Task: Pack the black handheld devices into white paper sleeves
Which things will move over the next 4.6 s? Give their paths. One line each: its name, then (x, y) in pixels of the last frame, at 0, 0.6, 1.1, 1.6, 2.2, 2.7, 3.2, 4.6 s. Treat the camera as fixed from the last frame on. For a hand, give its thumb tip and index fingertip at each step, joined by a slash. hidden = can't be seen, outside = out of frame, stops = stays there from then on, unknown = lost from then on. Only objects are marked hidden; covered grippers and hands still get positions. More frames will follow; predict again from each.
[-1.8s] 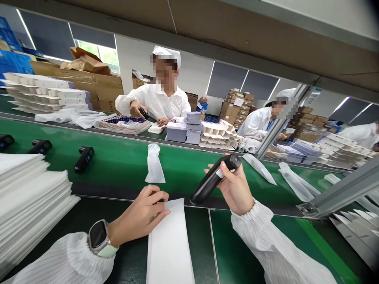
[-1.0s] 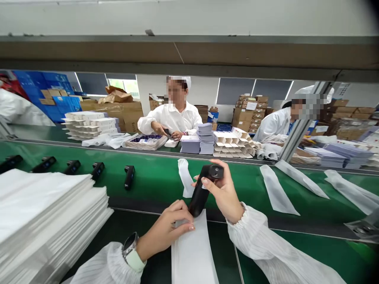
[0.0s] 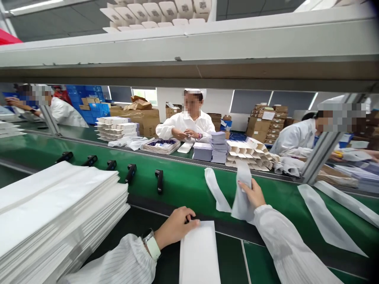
white paper sleeve: (243, 192) (314, 208) stops
black handheld device: (159, 181) (152, 180) (188, 182) (227, 202) (216, 198) (217, 238) (220, 207) hidden
white paper sleeve: (199, 252) (199, 252) (199, 252) (199, 252) (201, 262) (202, 247) (220, 208) (294, 212)
black handheld device: (111, 165) (111, 165) (111, 165) (111, 165) (111, 165) (111, 165) (111, 165) (191, 175)
left hand: (198, 216)/(197, 213) (198, 224)/(199, 225) (201, 227)/(198, 229) (200, 222)/(203, 227) (205, 225)/(201, 228) (200, 202)/(197, 216) (194, 201)/(198, 197) (196, 217)/(200, 223)
right hand: (238, 182)/(240, 180) (162, 190)/(166, 176) (202, 188)/(207, 171) (233, 206)/(239, 195) (214, 191)/(216, 182) (207, 205)/(206, 220) (221, 188)/(218, 183) (194, 179)/(200, 166)

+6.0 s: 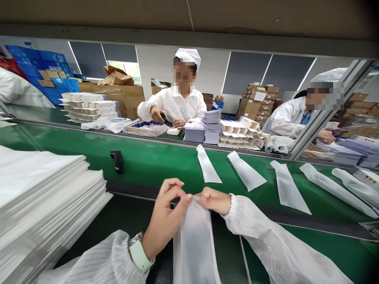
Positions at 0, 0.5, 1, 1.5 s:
white paper sleeve: (195, 241) (201, 186) (209, 173) (220, 176)
left hand: (188, 198)/(187, 208) (178, 191)/(176, 181) (191, 215)/(190, 213) (190, 209)/(192, 198)

